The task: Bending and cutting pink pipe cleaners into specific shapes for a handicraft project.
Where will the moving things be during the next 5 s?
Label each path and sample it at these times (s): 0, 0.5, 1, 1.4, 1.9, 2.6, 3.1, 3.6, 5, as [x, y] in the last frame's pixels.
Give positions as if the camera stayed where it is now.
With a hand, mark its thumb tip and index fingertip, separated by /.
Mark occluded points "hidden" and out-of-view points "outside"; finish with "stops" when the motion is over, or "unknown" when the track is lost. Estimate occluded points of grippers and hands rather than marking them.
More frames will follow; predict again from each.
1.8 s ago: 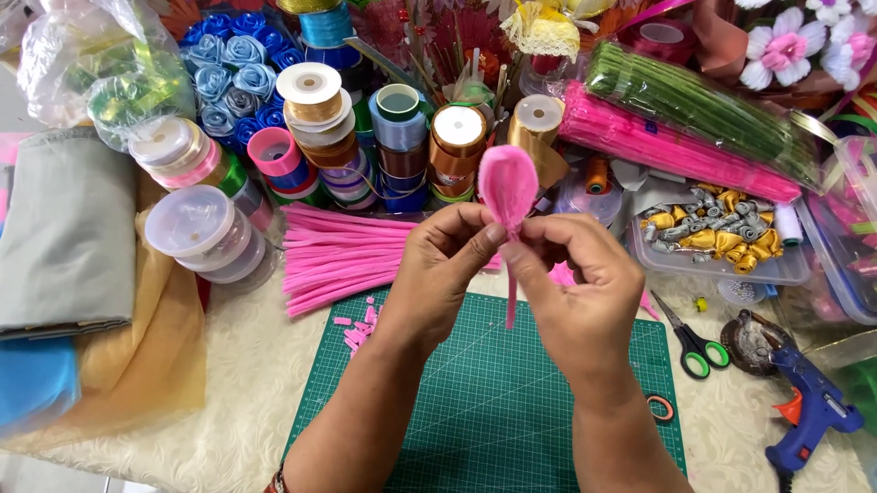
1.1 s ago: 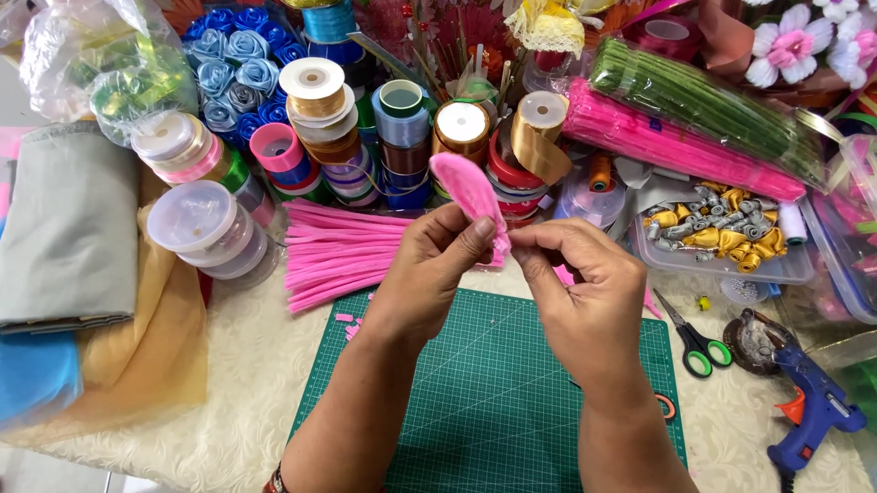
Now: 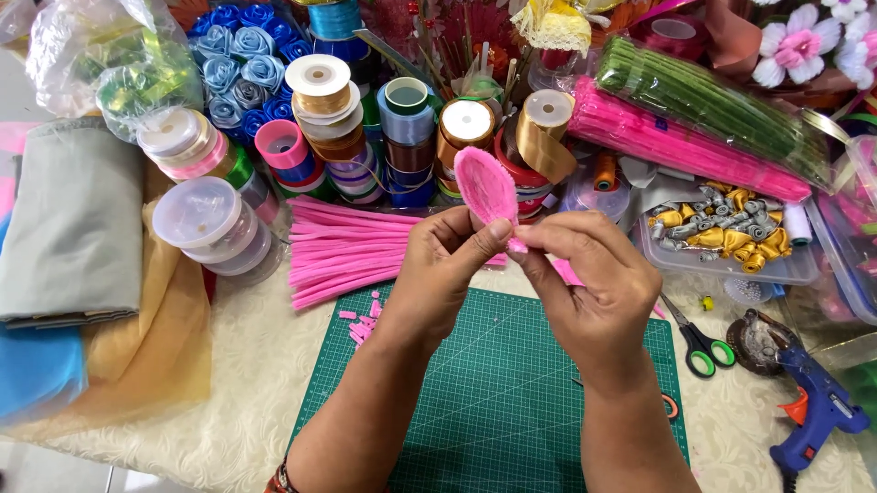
large pink pipe cleaner petal: [486, 189] [486, 201] [494, 223] [495, 251] [507, 268] [517, 276] [508, 271] [495, 293] [470, 301]
black and orange scissors: [663, 403] [663, 403] [627, 410] [626, 416] [582, 338] [570, 329] [570, 333] [546, 349] [515, 358]
left hand: [517, 219]/[513, 239] [517, 229]/[518, 231] [527, 252]/[535, 236] [541, 269]/[539, 248] [556, 274]/[550, 262] [567, 285]/[561, 273] [558, 278]/[553, 271] [543, 301]/[535, 289] [506, 318]/[501, 308]
right hand: [511, 234]/[515, 232] [650, 275]/[665, 224] [648, 436]/[664, 405] [635, 445]/[649, 429] [538, 382]/[595, 356] [529, 369]/[570, 346] [537, 365]/[569, 372] [514, 381]/[539, 380] [493, 375]/[516, 397]

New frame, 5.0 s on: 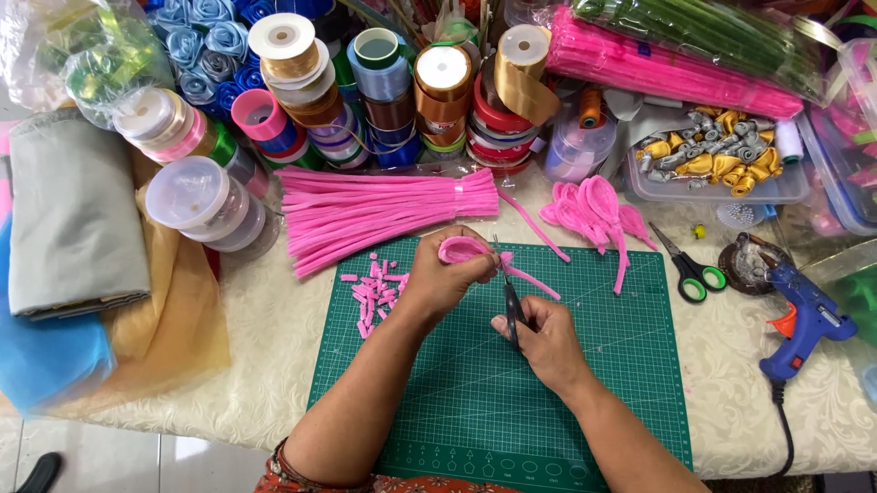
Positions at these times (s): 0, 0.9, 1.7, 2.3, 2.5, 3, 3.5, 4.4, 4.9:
large pink pipe cleaner petal: [463, 249] [446, 235] [458, 155] [496, 107] [561, 140] [614, 145] [605, 144] [586, 161] [577, 172]
black and orange scissors: [511, 299] [518, 297] [563, 326] stops
left hand: [499, 262]/[493, 253] [479, 252]/[473, 237] [508, 183]/[494, 138] [502, 141]/[525, 162] [538, 170]/[539, 193] [584, 189]/[568, 176] [571, 183]/[556, 181] [559, 191]/[559, 214] [551, 199]/[556, 213]
right hand: [492, 317]/[515, 335] [509, 325]/[528, 332] [504, 195]/[500, 198] [511, 183]/[506, 185] [562, 147]/[564, 132] [624, 129]/[615, 154] [616, 129]/[611, 150] [587, 134]/[599, 147] [598, 136]/[605, 152]

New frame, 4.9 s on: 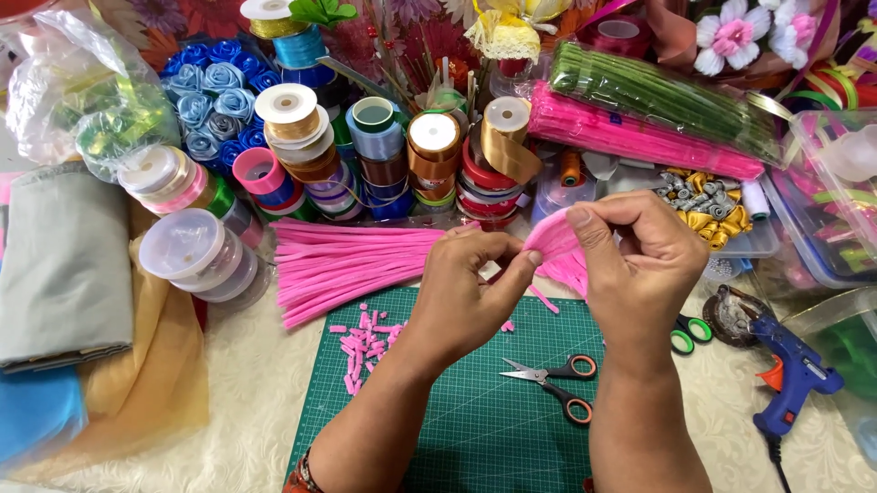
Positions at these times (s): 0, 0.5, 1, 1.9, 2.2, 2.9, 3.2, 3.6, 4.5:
large pink pipe cleaner petal: [555, 231] [509, 247] [503, 279] [454, 202] [458, 193] [475, 199] [480, 204] [420, 185] [469, 193]
large pink pipe cleaner petal: [583, 255] [583, 255] [583, 255] [583, 255] [588, 254] [494, 205] [486, 206] [422, 187] [469, 195]
large pink pipe cleaner petal: hidden hidden hidden hidden hidden hidden hidden [580, 261] [567, 203]
left hand: [531, 256]/[537, 269] [524, 245]/[533, 228] [525, 277]/[525, 280] [458, 202]/[465, 167] [475, 215]/[453, 156] [490, 206]/[498, 173] [499, 219]/[490, 172] [440, 199]/[432, 156] [482, 207]/[478, 178]
right hand: [572, 200]/[579, 214] [530, 239]/[529, 231] [517, 275]/[521, 275] [602, 277]/[608, 271] [602, 284]/[603, 276] [511, 240]/[508, 228] [506, 238]/[502, 230] [607, 247]/[601, 237] [572, 248]/[569, 219]

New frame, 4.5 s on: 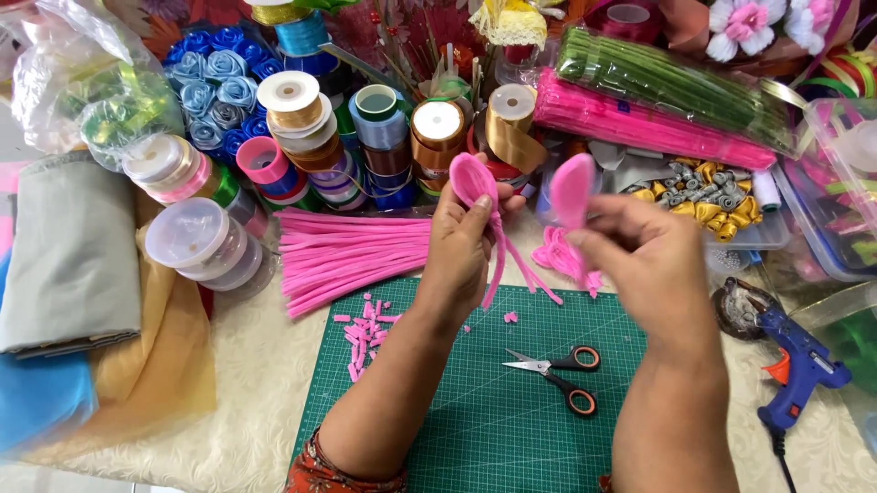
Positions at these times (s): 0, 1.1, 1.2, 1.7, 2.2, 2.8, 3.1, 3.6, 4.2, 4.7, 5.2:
large pink pipe cleaner petal: [473, 182] [388, 159] [381, 158] [344, 158] [339, 159] [335, 156] [331, 154] [332, 153] [339, 154] stops
large pink pipe cleaner petal: [473, 183] [387, 160] [379, 159] [342, 160] [337, 160] [333, 157] [329, 155] [330, 155] [337, 155] stops
large pink pipe cleaner petal: [571, 192] [384, 161] [376, 160] [339, 161] [334, 161] [330, 158] [326, 156] [328, 156] [334, 156] stops
bunch of small pink pipe cleaner petals: [562, 256] [562, 256] [562, 256] [564, 251] [565, 253] [570, 253] [567, 254] [568, 263] [546, 289] [542, 303] [542, 303]
small pink pipe cleaner petals: [620, 263] [620, 263] [620, 263] [620, 263] [620, 263] [620, 263] [620, 263] [620, 263] [620, 263] [620, 263] [573, 241]
left hand: [486, 197]/[482, 167] [409, 174]/[407, 158] [403, 174]/[404, 158] [373, 181]/[376, 132] [364, 180]/[366, 129] [362, 178]/[363, 128] [359, 177]/[360, 127] [360, 177]/[362, 127] [369, 177]/[369, 126] stops
right hand: [576, 238]/[573, 208] [591, 258]/[582, 242] [581, 269]/[577, 251] [570, 276]/[583, 252] [575, 282]/[587, 270] [586, 274]/[599, 272] [595, 286]/[598, 278] [584, 307]/[584, 304] [543, 278]/[552, 250] [567, 264]/[555, 260] [570, 246]/[574, 234]

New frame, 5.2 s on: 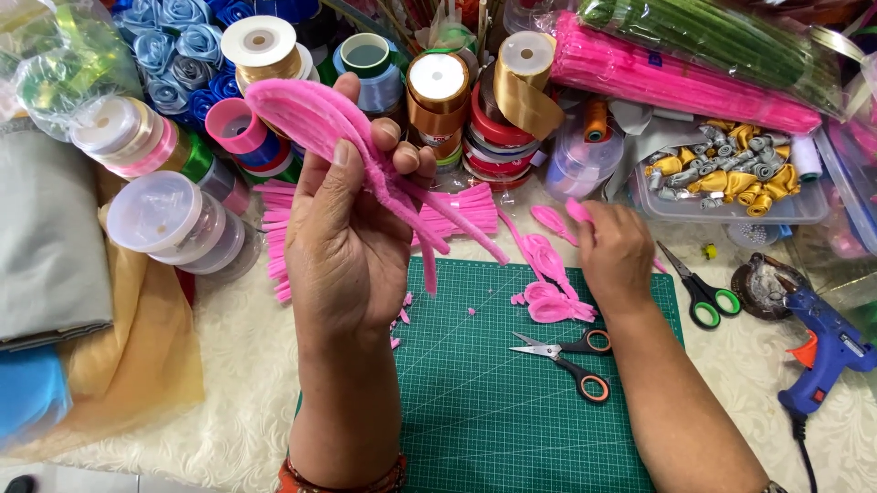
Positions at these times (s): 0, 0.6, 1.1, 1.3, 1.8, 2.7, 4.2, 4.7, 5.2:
large pink pipe cleaner petal: [310, 118] [309, 114] [300, 115] [315, 114] [490, 184] [504, 182] [545, 184] [554, 192] [541, 209]
large pink pipe cleaner petal: [310, 119] [308, 115] [300, 116] [315, 116] [489, 186] [503, 184] [539, 183] [546, 192] [529, 209]
large pink pipe cleaner petal: [306, 120] [304, 117] [296, 117] [311, 117] [486, 184] [500, 182] [530, 183] [538, 190] [520, 204]
bunch of small pink pipe cleaner petals: [550, 281] [550, 281] [537, 284] [544, 278] [547, 274] [571, 270] [586, 268] [593, 263] [606, 245]
small pink pipe cleaner petals: [582, 214] [579, 226] [647, 237] stops
left hand: [346, 148]/[350, 84] [343, 143]/[346, 80] [337, 143]/[342, 79] [349, 141]/[354, 78] [498, 191]/[510, 194] [510, 193]/[519, 194] [544, 211]/[530, 161] [549, 210]/[539, 206] [537, 244]/[506, 212]
right hand: [578, 218]/[583, 205] [572, 231]/[573, 218] [529, 344]/[522, 231] [534, 308]/[524, 241] [536, 294]/[529, 232] [557, 280]/[552, 241] [564, 272]/[563, 242] [574, 266]/[576, 238] [589, 238]/[600, 220]

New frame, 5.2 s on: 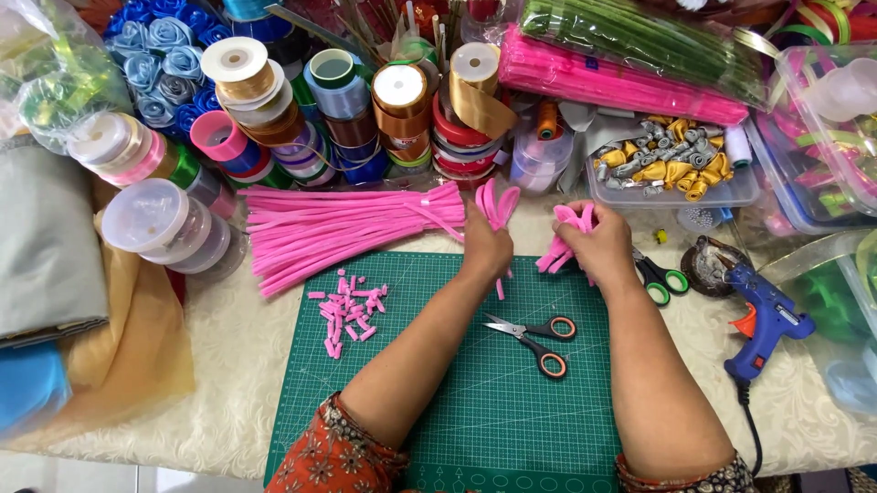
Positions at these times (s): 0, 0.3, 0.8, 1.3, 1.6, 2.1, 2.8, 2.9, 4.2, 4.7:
bunch of small pink pipe cleaner petals: [567, 236] [540, 244] [538, 240] [540, 234] [540, 235] [540, 238] [540, 238] [540, 238] [550, 234] [556, 227]
short pink pipe cleaner piece: [436, 220] [436, 220] [436, 220] [436, 220] [436, 220] [423, 219] [425, 219] [424, 221] [447, 318] [447, 318]
left hand: [501, 236]/[473, 208] [509, 240]/[472, 201] [485, 225]/[461, 196] [477, 225]/[461, 194] [426, 200]/[432, 167] [398, 225]/[393, 181] [397, 193]/[395, 197] [393, 192]/[386, 200] [559, 286]/[555, 224] [564, 249]/[547, 203]
right hand: [551, 229]/[560, 212] [522, 243]/[536, 216] [522, 245]/[547, 205] [523, 242]/[550, 204] [529, 235]/[556, 205] [572, 219]/[571, 205] [571, 213]/[573, 205] [573, 213]/[574, 205] [589, 223]/[623, 237] [583, 226]/[595, 224]

